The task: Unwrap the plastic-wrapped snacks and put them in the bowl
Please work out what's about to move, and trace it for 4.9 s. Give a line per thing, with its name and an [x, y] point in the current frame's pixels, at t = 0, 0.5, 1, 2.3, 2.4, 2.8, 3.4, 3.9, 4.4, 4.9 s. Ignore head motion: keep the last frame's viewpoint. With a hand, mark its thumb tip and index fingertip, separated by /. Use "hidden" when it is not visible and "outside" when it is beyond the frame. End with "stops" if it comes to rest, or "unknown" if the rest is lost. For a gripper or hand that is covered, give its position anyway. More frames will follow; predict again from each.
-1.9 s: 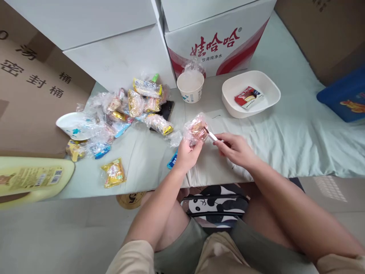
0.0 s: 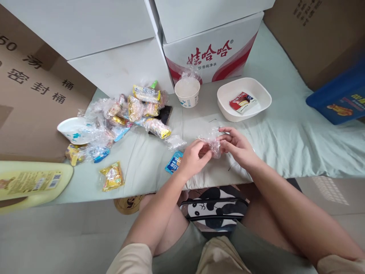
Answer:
pink snack packet: [211, 145] [212, 146] [212, 150] [211, 142] [205, 140] [206, 146] [210, 148] [207, 148] [204, 147] [206, 144]
clear plastic wrap sheet: [213, 142] [213, 143] [213, 148] [223, 133] [220, 129] [224, 132] [227, 135] [210, 123] [185, 126] [138, 143]
left hand: [211, 151]/[211, 149] [210, 149]/[210, 148] [211, 150]/[213, 149] [203, 145]/[202, 148] [200, 142]/[200, 145] [198, 139]/[197, 142] [215, 153]/[208, 143] [192, 137]/[193, 142] [168, 130]/[173, 136] [112, 138]/[118, 152]
right hand: [218, 141]/[218, 132] [217, 144]/[216, 135] [214, 151]/[211, 144] [228, 133]/[226, 133] [231, 129]/[229, 131] [240, 126]/[238, 133] [240, 125]/[240, 133] [218, 148]/[212, 138] [210, 145]/[204, 138] [206, 146]/[207, 143]

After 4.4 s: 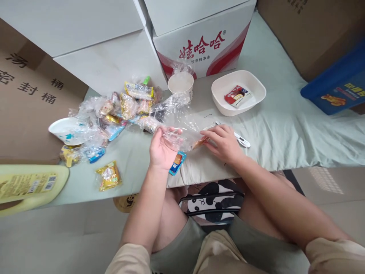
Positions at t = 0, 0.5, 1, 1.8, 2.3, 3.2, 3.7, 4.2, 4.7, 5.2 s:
pink snack packet: [199, 142] [201, 140] [199, 135] [235, 84] stops
clear plastic wrap sheet: [178, 122] [132, 142] [143, 136] [173, 138] [193, 137] [180, 128] [184, 135] [196, 160] [175, 176] [186, 149]
left hand: [160, 127]/[167, 132] [104, 138]/[112, 151] [122, 124]/[124, 136] [157, 132]/[164, 142] [161, 139]/[171, 129] [142, 127]/[132, 127] [153, 141]/[152, 140] [165, 134]/[162, 143] [169, 141]/[171, 150] [148, 126]/[176, 132]
right hand: [204, 140]/[199, 133] [201, 141]/[202, 139] [198, 134]/[195, 133] [186, 156]/[183, 135] [206, 131]/[214, 135] [220, 129]/[231, 112] [218, 132]/[219, 133] [232, 119]/[221, 125] [183, 175]/[187, 175] [187, 151]/[192, 152]

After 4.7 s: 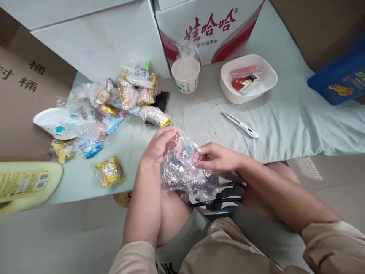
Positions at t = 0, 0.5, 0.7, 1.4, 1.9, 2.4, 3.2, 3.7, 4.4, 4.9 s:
clear plastic wrap sheet: [187, 167] [197, 139] [196, 134] [198, 148] [195, 145] [197, 143] [201, 147] [201, 148] [203, 143] [197, 145]
left hand: [181, 130]/[181, 140] [158, 113]/[185, 121] [196, 137]/[202, 131] [199, 139]/[197, 131] [191, 131]/[192, 129] [192, 134]/[194, 131] [199, 135]/[197, 132] [198, 138]/[199, 136] [192, 132]/[193, 131] [181, 136]/[180, 136]
right hand: [195, 166]/[198, 167] [199, 141]/[203, 143] [200, 133]/[203, 133] [197, 137]/[199, 138] [199, 137]/[199, 134] [201, 134]/[200, 133] [197, 137]/[196, 133] [197, 137]/[198, 136] [203, 134]/[198, 120] [209, 137]/[206, 145]

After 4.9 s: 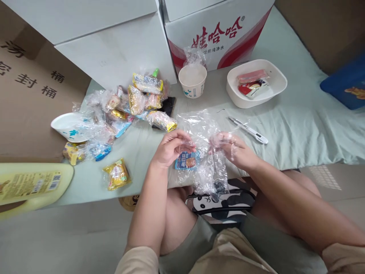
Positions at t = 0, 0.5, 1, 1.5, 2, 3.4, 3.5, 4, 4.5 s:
clear plastic wrap sheet: [204, 151] [213, 165] [210, 160] [203, 154] [206, 163] [208, 142] [209, 141] [209, 139] [206, 130]
left hand: [188, 141]/[187, 141] [188, 127]/[187, 138] [193, 138]/[182, 131] [189, 135]/[177, 122] [214, 146]/[212, 132] [213, 133]/[209, 133] [215, 136]/[210, 134] [215, 138]/[200, 134] [210, 132]/[199, 130]
right hand: [217, 143]/[213, 150] [222, 152]/[211, 151] [230, 133]/[217, 142] [220, 146]/[222, 145] [216, 151]/[219, 150] [214, 150]/[206, 142] [216, 151]/[206, 143] [216, 142]/[214, 136] [215, 140]/[208, 132]

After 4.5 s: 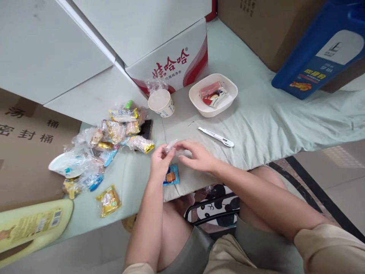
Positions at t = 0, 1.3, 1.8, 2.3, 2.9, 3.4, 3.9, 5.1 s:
white utility knife: [217, 137] [217, 137] [217, 137] [217, 137] [217, 137] [219, 135] [192, 147] [207, 136]
plastic-wrapped yellow snack: [141, 144] [141, 144] [141, 148] [165, 143] [163, 146] [162, 149] [172, 148] [170, 155]
left hand: [176, 150]/[171, 148] [163, 100]/[164, 98] [140, 154]/[149, 145] [160, 147]/[154, 132] [165, 147]/[163, 137] [161, 155]/[158, 139] [163, 150]/[171, 138] [157, 147]/[167, 146]
right hand: [181, 157]/[174, 151] [180, 155]/[174, 158] [179, 165]/[177, 169] [180, 151]/[173, 144] [177, 161]/[171, 154] [220, 138]/[220, 135] [194, 148]/[189, 146] [210, 137]/[208, 134]

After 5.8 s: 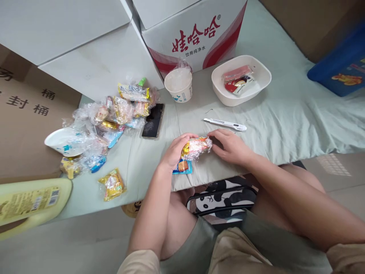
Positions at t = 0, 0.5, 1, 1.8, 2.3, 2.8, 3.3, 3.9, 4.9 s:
plastic-wrapped yellow snack: [197, 148] [197, 148] [198, 149] [199, 150] [199, 150] [201, 152] [201, 152] [203, 136] [203, 132]
left hand: [192, 136]/[198, 138] [191, 136]/[198, 139] [192, 137]/[199, 140] [193, 139]/[200, 142] [193, 139]/[200, 142] [195, 142]/[201, 144] [195, 141]/[201, 143] [191, 139]/[191, 129] [179, 134]/[176, 134]
right hand: [213, 145]/[205, 139] [213, 145]/[206, 140] [213, 146]/[207, 141] [213, 146]/[208, 142] [212, 146]/[207, 142] [213, 146]/[207, 141] [213, 146]/[207, 141] [209, 140]/[209, 129] [211, 135]/[213, 127]

